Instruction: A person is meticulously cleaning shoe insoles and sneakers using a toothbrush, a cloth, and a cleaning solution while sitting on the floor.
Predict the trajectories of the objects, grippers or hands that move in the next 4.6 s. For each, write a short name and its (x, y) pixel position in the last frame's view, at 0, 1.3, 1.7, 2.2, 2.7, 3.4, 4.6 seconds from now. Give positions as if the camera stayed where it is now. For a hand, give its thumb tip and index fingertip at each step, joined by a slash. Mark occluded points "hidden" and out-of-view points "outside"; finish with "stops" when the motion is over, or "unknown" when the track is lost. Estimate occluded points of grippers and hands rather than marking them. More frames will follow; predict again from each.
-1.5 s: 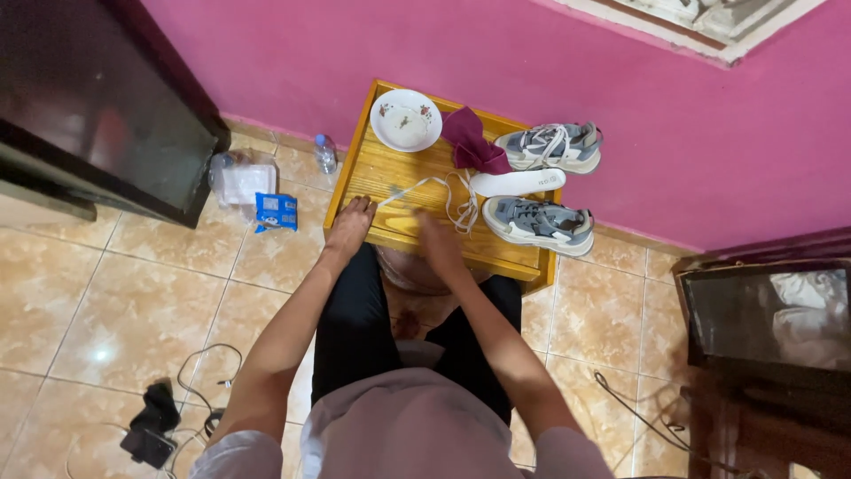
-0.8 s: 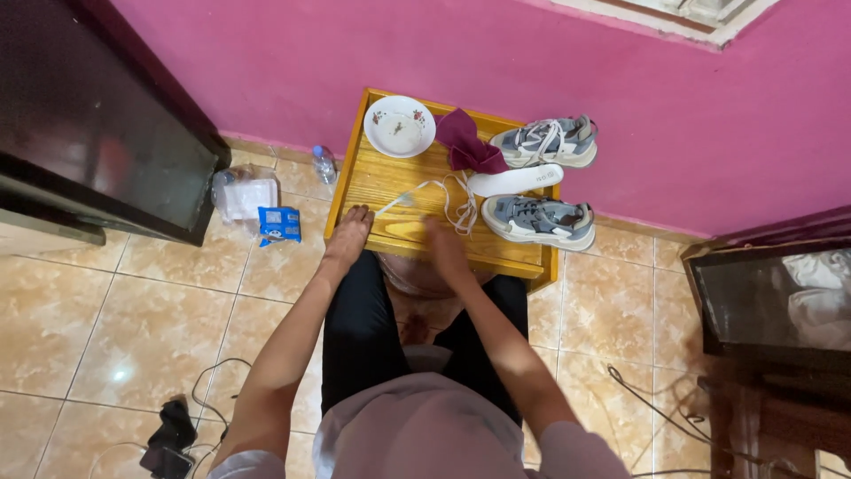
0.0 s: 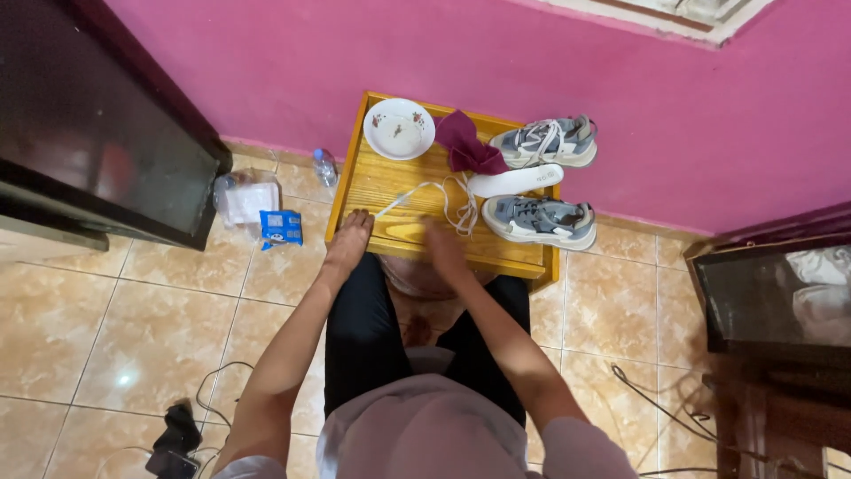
toothbrush: (416, 213) (415, 222) (422, 210) (440, 208) (411, 228) (438, 210) (406, 230)
right hand: (424, 235)/(420, 233) (429, 247)/(422, 241) (425, 240)/(424, 230) (447, 231)/(441, 221) (421, 245)/(414, 236) (442, 237)/(438, 217) (419, 252)/(412, 243)

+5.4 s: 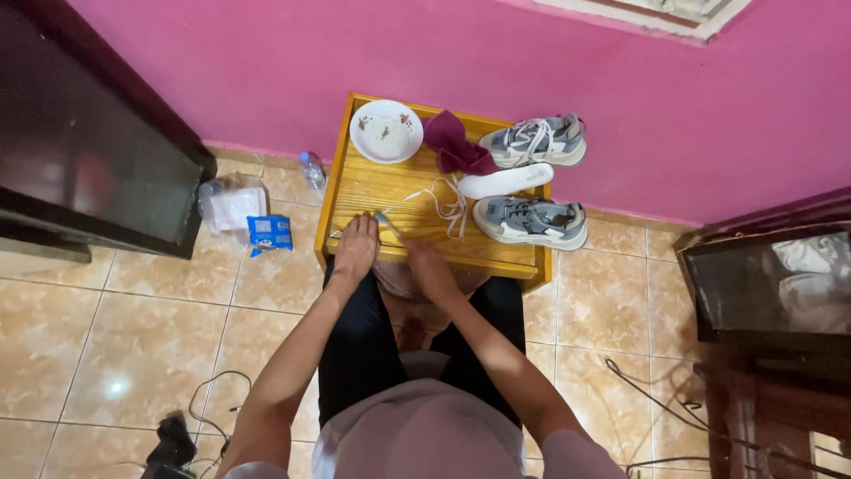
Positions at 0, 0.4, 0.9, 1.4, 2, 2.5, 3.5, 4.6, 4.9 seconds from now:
toothbrush: (396, 232) (436, 211) (404, 232) (407, 223) (401, 231) (417, 213) (413, 226) (426, 158) (459, 159)
loose white shoelace: (432, 194) (433, 193) (434, 193) (435, 196) (431, 197) (431, 189) (435, 192) (412, 200) (413, 179)
right hand: (408, 255)/(402, 246) (444, 239)/(435, 219) (415, 247)/(408, 246) (417, 245)/(416, 244) (416, 253)/(410, 243) (430, 241)/(421, 227) (428, 242)/(417, 236) (419, 188)/(428, 184) (417, 171)/(423, 176)

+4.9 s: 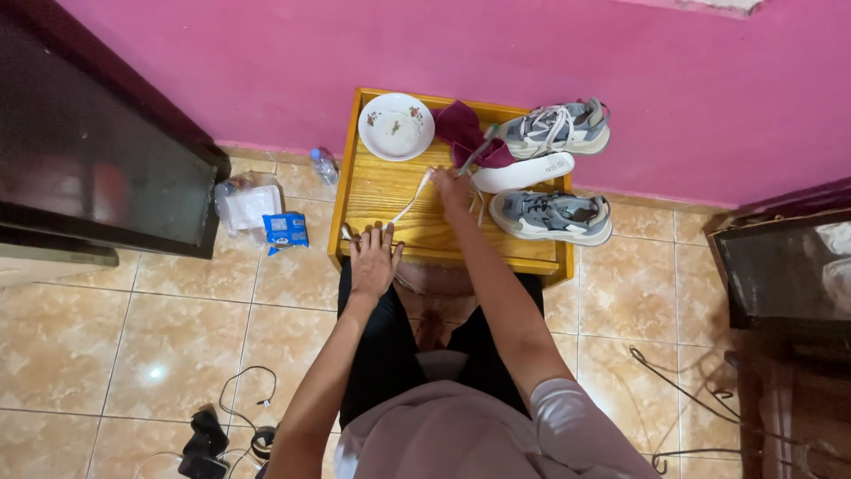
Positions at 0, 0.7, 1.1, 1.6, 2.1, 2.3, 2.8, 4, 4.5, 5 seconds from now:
toothbrush: (475, 154) (624, 23) (564, 91) (420, 160) (418, 129) (417, 131) (423, 134) (433, 226) (442, 223) (424, 237)
loose white shoelace: (427, 178) (509, 125) (472, 182) (429, 192) (433, 188) (434, 186) (436, 187) (462, 185) stops
right hand: (431, 169)/(437, 173) (583, 53)/(586, 48) (547, 140)/(551, 140) (438, 184)/(438, 174) (430, 148)/(430, 138) (430, 147)/(431, 141) (426, 145)/(431, 142) (447, 229)/(443, 228) (455, 251)/(446, 233) (439, 259)/(428, 250)

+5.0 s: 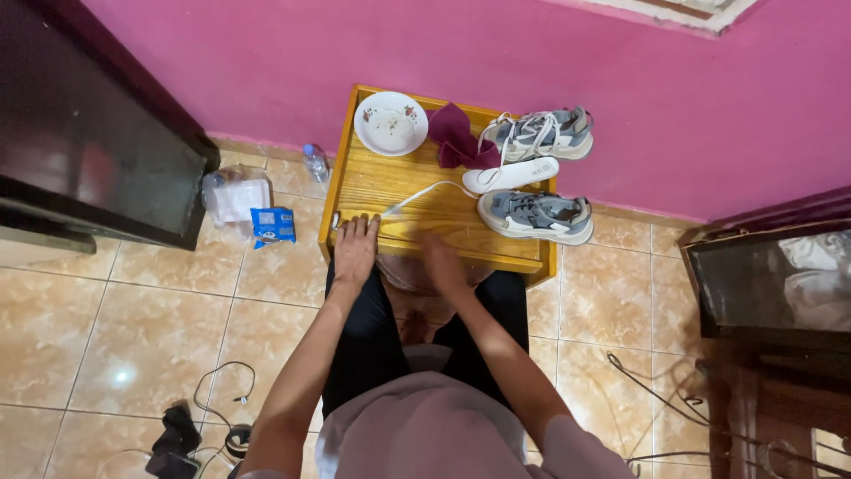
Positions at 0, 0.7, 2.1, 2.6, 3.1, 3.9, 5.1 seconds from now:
toothbrush: (411, 225) (423, 210) (428, 210) (395, 233) (418, 219) (426, 216) (422, 222)
right hand: (424, 246)/(414, 237) (431, 232)/(425, 221) (438, 233)/(432, 220) (407, 255)/(398, 240) (431, 240)/(425, 227) (441, 243)/(434, 236) (432, 244)/(426, 236)

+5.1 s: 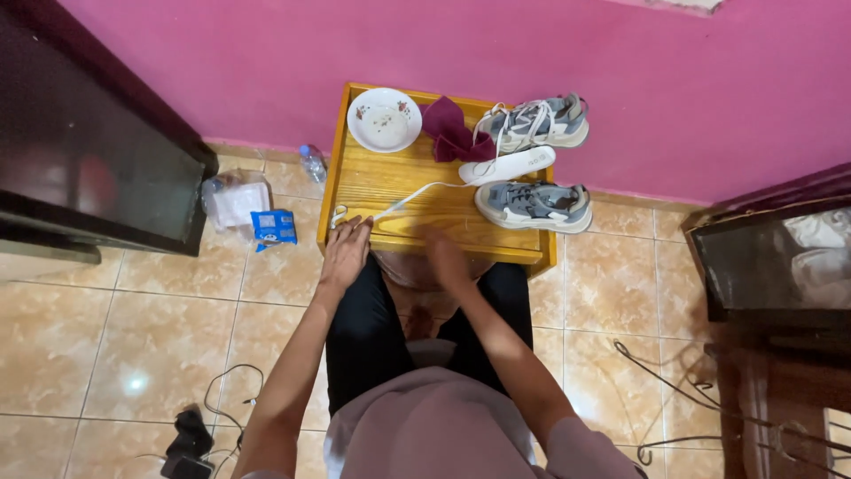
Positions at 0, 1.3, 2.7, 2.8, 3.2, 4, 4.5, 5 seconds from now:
toothbrush: (415, 221) (424, 219) (442, 210) (411, 219) (417, 222) (398, 247) (407, 232) (407, 230)
left hand: (367, 238)/(372, 218) (391, 235)/(396, 218) (373, 242)/(376, 227) (374, 243)/(377, 228) (374, 242)/(378, 224) (385, 243)/(386, 222) (383, 243)/(388, 223) (389, 245)/(393, 227)
right hand: (426, 242)/(420, 234) (435, 240)/(429, 227) (451, 230)/(444, 216) (424, 243)/(414, 232) (427, 220)/(422, 237) (408, 260)/(398, 244) (425, 252)/(414, 240) (423, 247)/(416, 238)

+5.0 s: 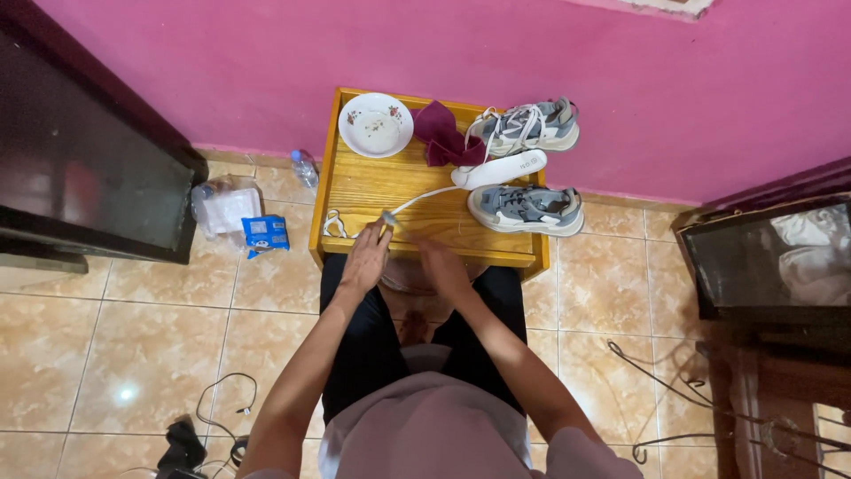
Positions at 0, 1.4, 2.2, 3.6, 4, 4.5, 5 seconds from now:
toothbrush: (404, 233) (403, 234) (432, 216) (407, 228) (414, 220) (428, 220) (399, 233)
left hand: (387, 248)/(390, 230) (379, 238)/(376, 237) (378, 243)/(378, 237) (393, 226)/(383, 230) (393, 230)/(374, 240) (386, 228)/(372, 239) (383, 228)/(368, 237)
right hand: (421, 249)/(413, 240) (419, 256)/(409, 243) (440, 238)/(433, 230) (419, 251)/(409, 238) (425, 251)/(422, 232) (432, 238)/(434, 226) (414, 255)/(403, 240)

